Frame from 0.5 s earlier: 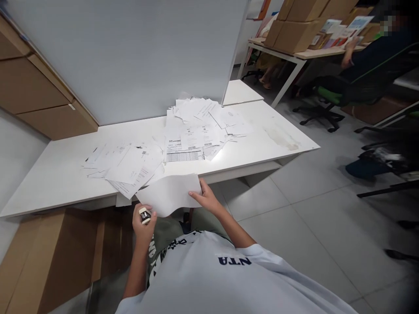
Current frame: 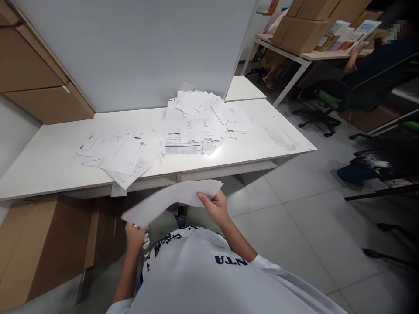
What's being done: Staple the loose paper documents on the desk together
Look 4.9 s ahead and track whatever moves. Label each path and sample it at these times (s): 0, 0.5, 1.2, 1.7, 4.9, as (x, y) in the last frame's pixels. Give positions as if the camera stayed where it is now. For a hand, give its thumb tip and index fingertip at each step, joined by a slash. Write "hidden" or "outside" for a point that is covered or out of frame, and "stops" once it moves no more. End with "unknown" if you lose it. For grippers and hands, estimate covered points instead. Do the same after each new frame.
cream stapler: (137, 227) (163, 236) (166, 235) hidden (154, 207)
blank white paper set: (172, 201) (151, 221) (162, 210) (166, 201) (199, 108)
left hand: (148, 217)/(143, 217) (166, 227)/(165, 218) (165, 229)/(168, 227) unknown
right hand: (198, 193)/(197, 192) (186, 216)/(183, 217) (198, 208)/(194, 205) (198, 202)/(196, 199) (215, 155)/(217, 150)

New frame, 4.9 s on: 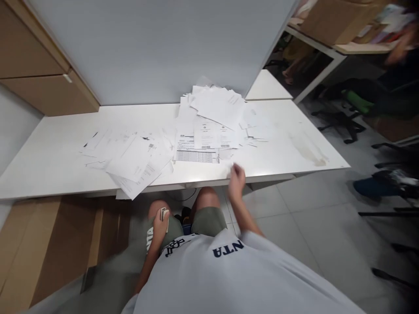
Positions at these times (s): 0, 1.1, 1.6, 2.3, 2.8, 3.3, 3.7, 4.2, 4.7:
cream stapler: (163, 214) (166, 222) (155, 223) (157, 219) (173, 214) (168, 217) (176, 228) (172, 229) (167, 229)
blank white paper set: (131, 158) (128, 172) (172, 187) (199, 188) (194, 191) (184, 189) (168, 199) (168, 213) (178, 187)
left hand: (170, 210)/(168, 210) (169, 221)/(169, 217) (158, 220)/(159, 219) (159, 212)/(159, 211) (175, 203)/(171, 197) (167, 205)/(167, 202) (177, 216)/(178, 215) (169, 218)/(170, 221) (165, 218)/(168, 216)
right hand: (237, 167)/(239, 161) (149, 178)/(148, 176) (195, 193)/(195, 197) (215, 193)/(215, 195) (209, 197)/(212, 203) (198, 197)/(200, 201) (186, 208)/(186, 209) (186, 219)/(180, 224) (197, 192)/(192, 198)

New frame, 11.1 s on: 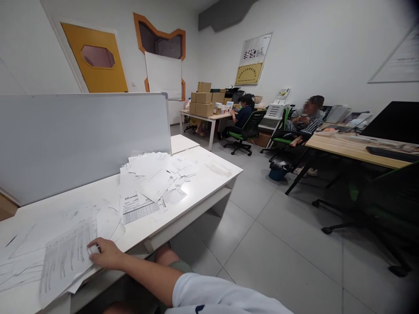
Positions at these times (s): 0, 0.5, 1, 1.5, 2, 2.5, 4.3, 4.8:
cream stapler: hidden hidden outside outside outside (129, 313) outside outside
text-printed paper set: (67, 259) (68, 260) (82, 257) (131, 257) (142, 269) (157, 200) (154, 277) (159, 251)
right hand: (89, 259)/(86, 246) (89, 260)/(86, 247) (104, 253)/(99, 248) (152, 254)/(155, 243) (156, 258)/(154, 256) (175, 199)/(169, 199) (165, 268)/(164, 266) (173, 250)/(174, 247)

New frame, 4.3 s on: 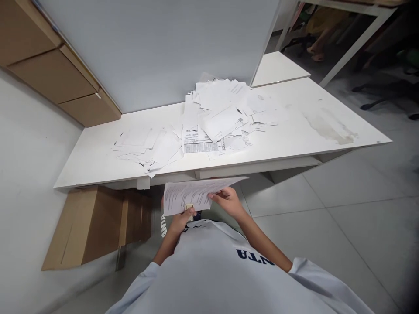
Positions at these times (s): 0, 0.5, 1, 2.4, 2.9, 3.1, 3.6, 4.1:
cream stapler: (190, 212) (190, 218) (155, 219) hidden (147, 242) (140, 241) (155, 235) (140, 253)
text-printed paper set: (196, 194) (206, 180) (227, 113) (206, 125) stops
paper set with printed form lines: hidden hidden hidden hidden (142, 147) (135, 146) (154, 128) (106, 120)
left hand: (193, 207)/(191, 213) (192, 215)/(191, 209) (134, 214)/(154, 201) unknown
right hand: (208, 195)/(207, 192) (218, 185)/(219, 183) (235, 127)/(239, 118) (203, 165)/(202, 157) (145, 155)/(147, 146) (148, 149)/(151, 150) (178, 134)/(178, 138) (125, 128)/(122, 127)

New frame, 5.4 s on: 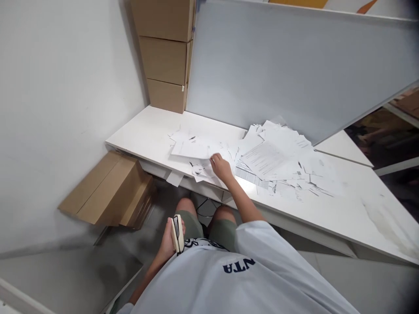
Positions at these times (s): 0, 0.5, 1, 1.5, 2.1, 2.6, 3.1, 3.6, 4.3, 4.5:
cream stapler: (177, 234) (228, 206) (248, 199) (242, 206) (234, 217) (234, 215) (234, 214) (213, 218) (191, 223) (188, 224)
paper set with printed form lines: (194, 151) (251, 188) (263, 192) (269, 193) (236, 193) (248, 196) (241, 186) (280, 164) stops
loose white paper sheets: hidden hidden hidden hidden hidden hidden hidden (214, 151) (189, 142) (187, 145)
left hand: (171, 216)/(181, 224) (221, 191)/(230, 193) (252, 188)/(249, 188) (243, 201)/(244, 201) (239, 208)/(233, 217) unknown
right hand: (211, 161)/(210, 162) (269, 211)/(268, 211) (278, 213)/(277, 207) (283, 210)/(277, 207) (270, 212)/(263, 212) (276, 216)/(265, 210) (272, 199)/(268, 203) (278, 172)/(298, 170) (198, 150)/(198, 147) (194, 151)/(197, 149)

